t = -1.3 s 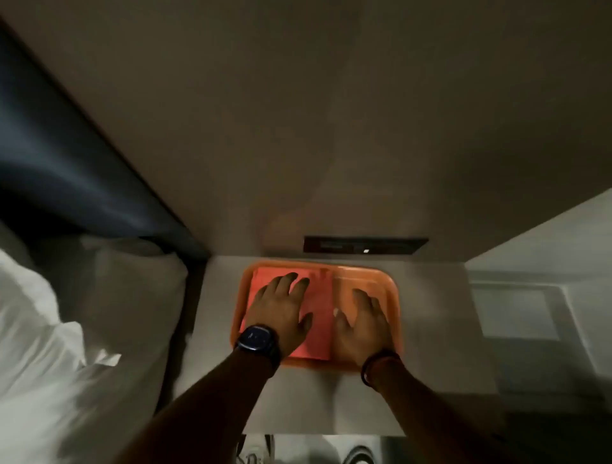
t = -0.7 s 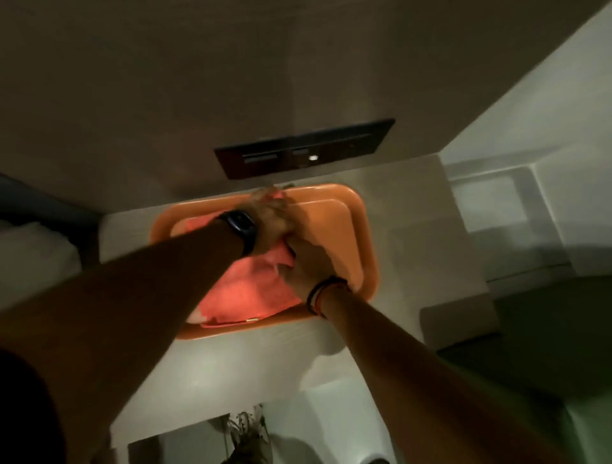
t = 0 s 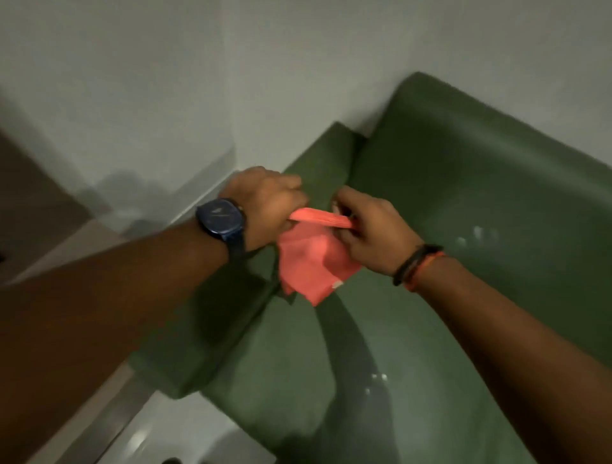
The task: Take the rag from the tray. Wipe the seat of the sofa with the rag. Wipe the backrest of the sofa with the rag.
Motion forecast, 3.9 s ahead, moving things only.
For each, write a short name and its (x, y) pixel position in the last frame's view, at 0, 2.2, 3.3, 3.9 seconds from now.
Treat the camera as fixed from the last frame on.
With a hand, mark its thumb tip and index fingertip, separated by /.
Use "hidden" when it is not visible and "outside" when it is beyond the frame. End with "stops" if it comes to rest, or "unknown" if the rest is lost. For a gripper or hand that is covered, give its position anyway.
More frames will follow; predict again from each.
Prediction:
red-orange rag: (315, 254) (396, 368) (527, 232) (487, 231)
left hand: (299, 218)/(296, 210) (356, 347)/(356, 341) (429, 244)/(473, 177) (476, 208)/(480, 194)
right hand: (344, 226)/(340, 221) (394, 348)/(399, 339) (473, 226)/(532, 219) (480, 229)/(515, 209)

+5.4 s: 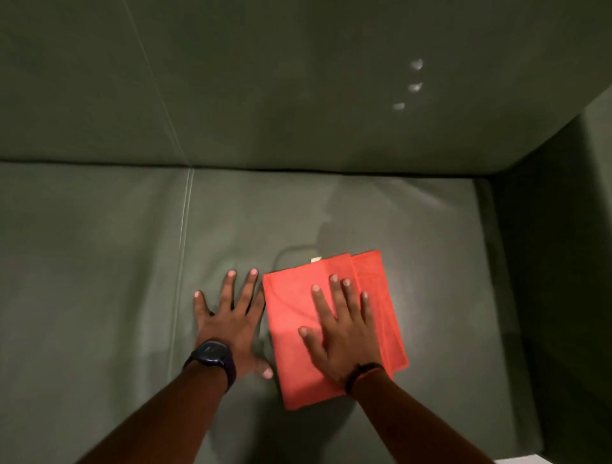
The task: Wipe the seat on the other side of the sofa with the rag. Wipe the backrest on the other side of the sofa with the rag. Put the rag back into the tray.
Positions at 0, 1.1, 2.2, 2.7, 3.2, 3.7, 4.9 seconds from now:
red-orange rag: (335, 328) (329, 330) (411, 75) (393, 84) (352, 99) outside outside
left hand: (275, 372)/(259, 278) (303, 354)/(276, 342) (279, 117)/outside (318, 121)/outside (310, 42)/(306, 33) outside outside
right hand: (305, 326)/(318, 285) (291, 282)/(272, 261) (403, 57)/(453, 42) (372, 73)/(422, 69) (369, 99)/(407, 35) outside outside

